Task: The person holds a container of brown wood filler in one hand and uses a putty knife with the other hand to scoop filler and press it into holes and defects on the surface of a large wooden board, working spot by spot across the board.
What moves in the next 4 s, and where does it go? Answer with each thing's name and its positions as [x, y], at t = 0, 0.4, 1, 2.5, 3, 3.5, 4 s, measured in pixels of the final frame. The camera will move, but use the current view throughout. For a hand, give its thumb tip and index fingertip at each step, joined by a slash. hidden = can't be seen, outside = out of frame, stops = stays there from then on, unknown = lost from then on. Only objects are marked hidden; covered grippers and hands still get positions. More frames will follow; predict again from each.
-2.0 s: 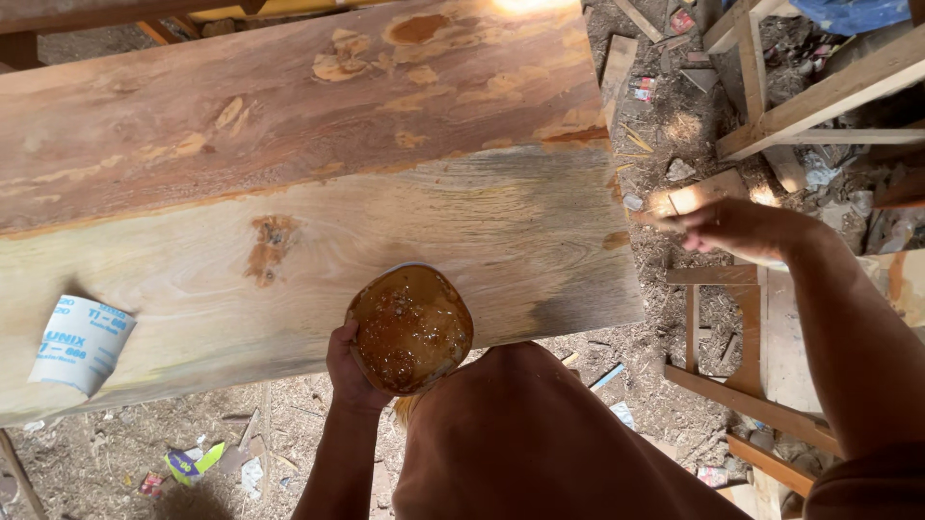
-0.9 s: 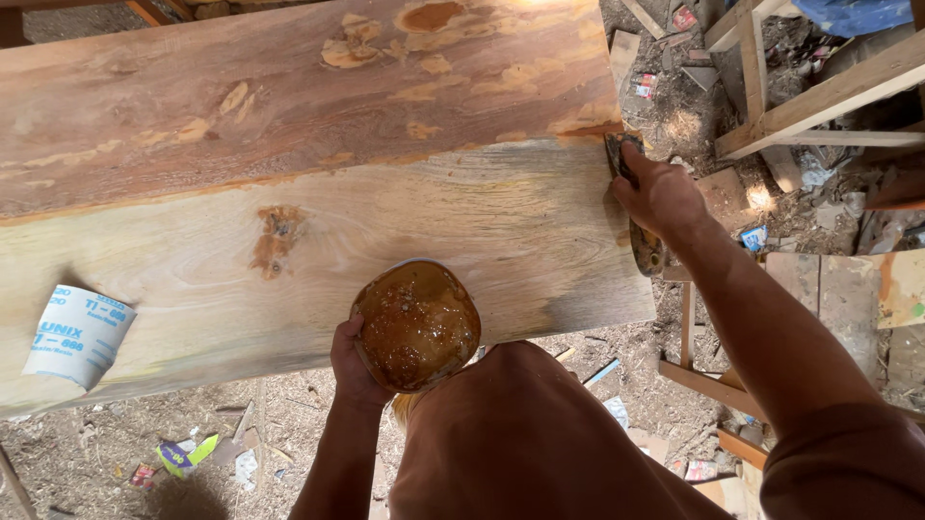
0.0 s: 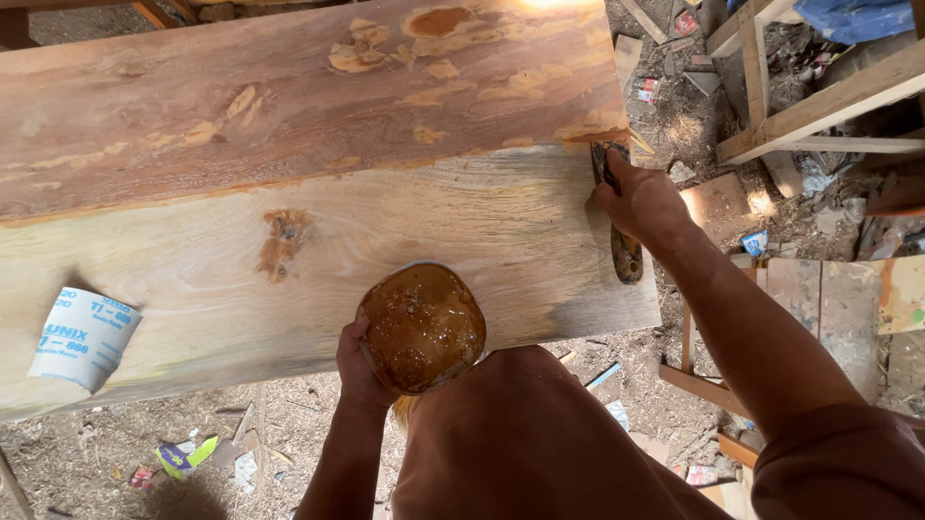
round container of brown wood filler: [421, 326] [419, 332] [420, 332] [415, 330] [404, 323] [373, 330] [355, 341]
putty knife with dark handle: [619, 211] [619, 217] [622, 213] [634, 249] [683, 275] [689, 217] [721, 227]
left hand: [362, 317]/[395, 290] [360, 323]/[394, 296] [362, 322]/[390, 294] [353, 318]/[387, 291] [345, 310]/[376, 280] [316, 311]/[347, 283] [291, 326]/[325, 296]
right hand: [601, 188]/[613, 164] [601, 193]/[615, 175] [603, 189]/[615, 154] [589, 232]/[583, 213] [687, 242]/[663, 249] [707, 196]/[683, 174] [738, 196]/[721, 208]

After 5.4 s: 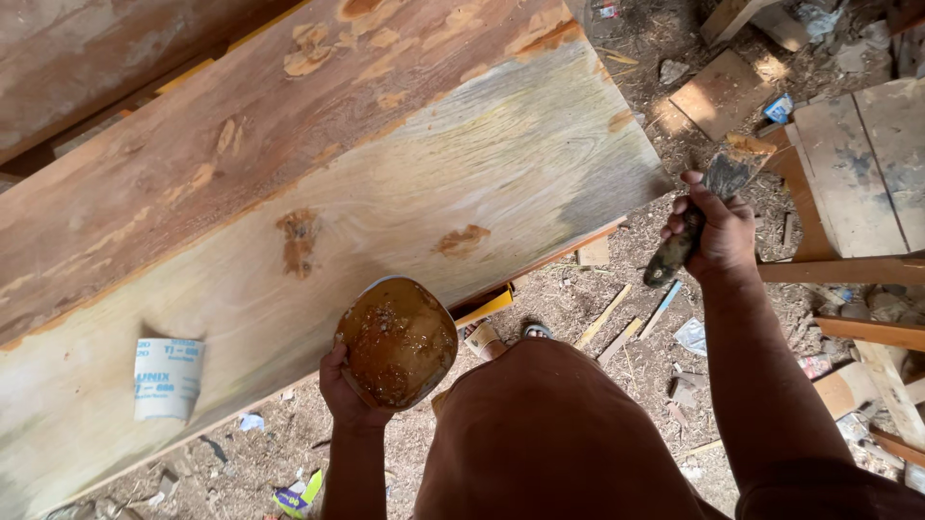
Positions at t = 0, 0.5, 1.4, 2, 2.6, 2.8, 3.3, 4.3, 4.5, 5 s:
round container of brown wood filler: [396, 342] [429, 378] [382, 354] [350, 341] [331, 322] [326, 315] [327, 307] [334, 306] stops
putty knife with dark handle: [699, 212] [689, 247] [618, 280] [573, 269] [558, 164] [555, 163] [569, 156] [583, 144] [582, 146] [588, 141]
left hand: [341, 345]/[363, 312] [369, 389]/[386, 346] [314, 343]/[352, 320] [288, 326]/[324, 307] [263, 316]/[302, 288] [258, 311]/[298, 282] [258, 299]/[296, 273] [265, 301]/[299, 273] stops
right hand: [695, 187]/[690, 180] [691, 220]/[665, 215] [660, 245]/[608, 241] [593, 237]/[567, 232] [531, 136]/[536, 104] [524, 145]/[530, 102] [538, 133]/[549, 92] [555, 124]/[564, 87] [552, 125]/[559, 89] [559, 107]/[572, 93]

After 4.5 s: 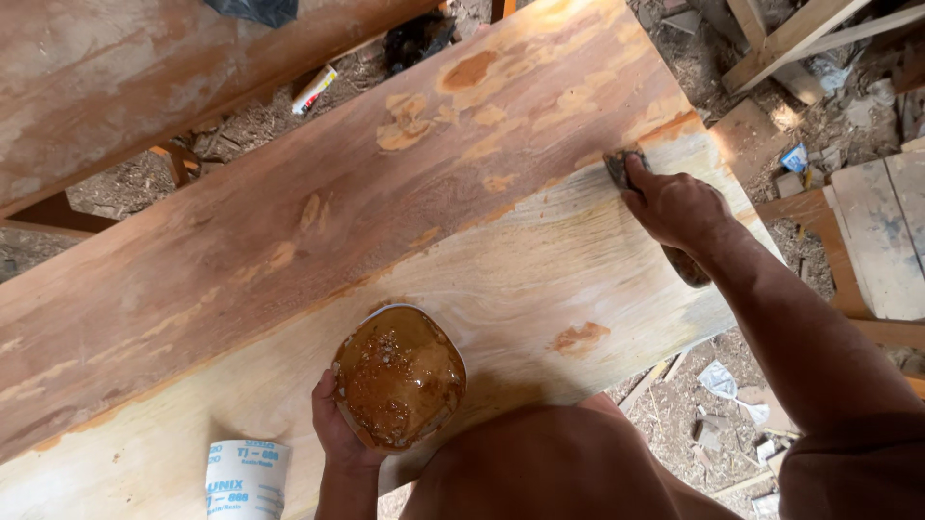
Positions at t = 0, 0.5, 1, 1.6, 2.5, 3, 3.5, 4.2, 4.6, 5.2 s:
round container of brown wood filler: [399, 377] [398, 376] [395, 376] [397, 371] [398, 372] [389, 376] [393, 375] [390, 384] [374, 411] [371, 431]
putty knife with dark handle: [656, 218] [664, 214] [657, 232] [658, 237] [632, 257] [630, 240] [610, 234] [610, 315] [585, 233] [583, 235]
left hand: [328, 371]/[364, 340] [326, 375]/[361, 342] [324, 373]/[361, 340] [324, 368]/[360, 336] [323, 371]/[361, 338] [314, 375]/[351, 339] [321, 376]/[356, 342] [317, 388]/[350, 352] [303, 421]/[336, 380] [302, 442]/[333, 398]
right hand: [626, 196]/[631, 158] [637, 180]/[645, 164] [629, 200]/[639, 182] [623, 210]/[622, 194] [595, 233]/[594, 196] [601, 221]/[602, 180] [582, 205]/[577, 183] [563, 293]/[539, 266] [555, 219]/[553, 177] [550, 218]/[544, 180]

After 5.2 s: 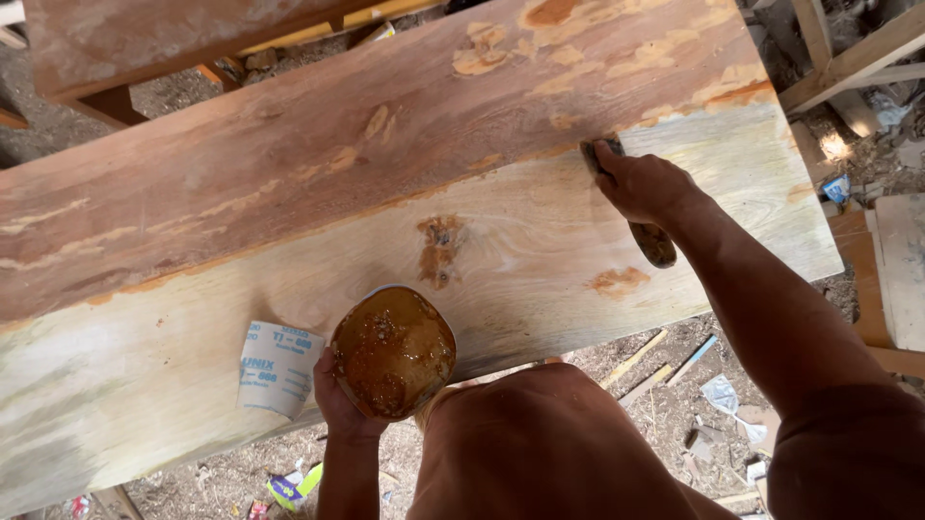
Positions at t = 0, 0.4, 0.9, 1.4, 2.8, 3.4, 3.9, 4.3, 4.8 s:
round container of brown wood filler: [393, 352] [395, 350] [401, 352] [406, 360] [436, 389] [430, 339] [432, 318] [440, 318] [444, 322]
putty knife with dark handle: [630, 202] [641, 194] [633, 171] [671, 382] [618, 456] [513, 458] [514, 422] [488, 414] [491, 414]
left hand: [328, 349]/[362, 316] [330, 344]/[363, 317] [335, 344]/[368, 312] [336, 349]/[371, 321] [365, 365]/[406, 347] [366, 299]/[414, 292] [368, 278]/[415, 272] [380, 278]/[425, 273] [386, 280]/[433, 280]
right hand: [601, 180]/[600, 144] [612, 167]/[612, 144] [602, 151]/[602, 137] [612, 344]/[608, 349] [621, 419]/[590, 436] [501, 422]/[490, 454] [476, 399]/[470, 345] [446, 402]/[436, 349] [452, 402]/[440, 352]

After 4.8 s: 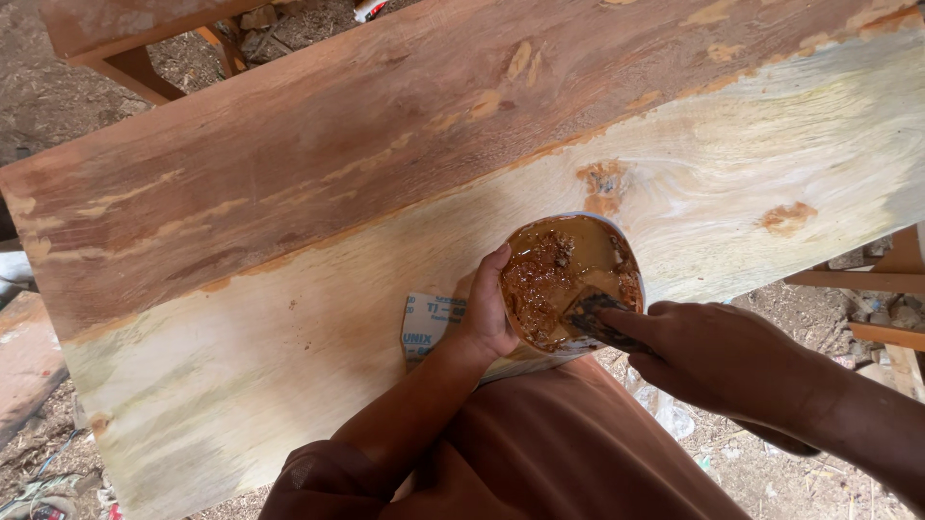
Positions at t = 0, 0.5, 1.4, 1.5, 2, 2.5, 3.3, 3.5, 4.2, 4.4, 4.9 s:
round container of brown wood filler: [571, 283] [568, 285] [531, 261] [518, 261] [474, 262] [471, 260] [469, 263] [470, 265] [442, 275] [426, 272] [386, 277]
putty knife with dark handle: [679, 367] [691, 379] [727, 223] [731, 187] [701, 175] [701, 187] [703, 185] [714, 158] [786, 163] [780, 165] [694, 198]
left hand: [504, 245]/[547, 240] [500, 245]/[542, 239] [459, 233]/[496, 225] [448, 235]/[486, 224] [401, 244]/[445, 224] [399, 243]/[442, 222] [397, 247]/[440, 225] [399, 250]/[440, 228] [365, 270]/[403, 242] [351, 269]/[390, 242] [317, 280]/[351, 247]
right hand: [632, 360]/[594, 312] [636, 360]/[595, 321] [738, 185]/[694, 192] [744, 149]/[704, 155] [675, 161]/[678, 121] [675, 173]/[679, 139] [673, 155]/[675, 132] [683, 133]/[683, 115] [746, 120]/[728, 149] [755, 119]/[721, 138] [668, 170]/[667, 136]

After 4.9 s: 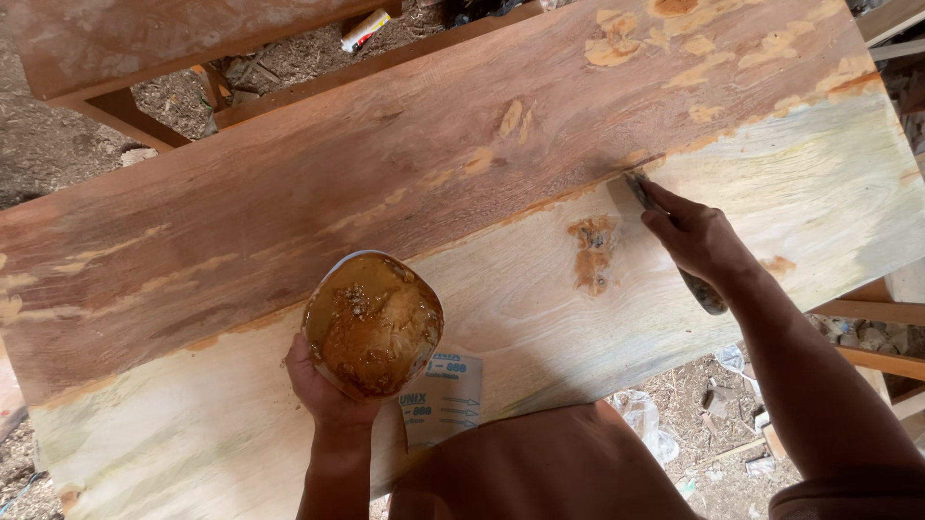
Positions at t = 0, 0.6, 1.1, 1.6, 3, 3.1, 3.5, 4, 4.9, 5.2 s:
round container of brown wood filler: [373, 324] [378, 321] [381, 317] [376, 317] [367, 321] [368, 320] [355, 328] [345, 357] [337, 352] [328, 360]
putty knife with dark handle: [675, 243] [668, 236] [637, 269] [662, 257] [678, 226] [688, 253] [680, 315] [609, 251] [605, 259] [580, 382]
left hand: [302, 329]/[337, 294] [306, 328]/[343, 290] [311, 321]/[348, 285] [305, 325]/[343, 286] [294, 332]/[335, 291] [294, 333]/[334, 291] [280, 344]/[313, 301] [270, 371]/[306, 327] [263, 367]/[295, 325] [255, 379]/[286, 335]
right hand: [649, 215]/[647, 182] [637, 203]/[640, 178] [599, 242]/[603, 230] [626, 230]/[619, 201] [636, 210]/[632, 203] [639, 226]/[631, 209] [681, 268]/[649, 281] [581, 226]/[578, 199] [559, 245]/[556, 229] [547, 346]/[534, 355]

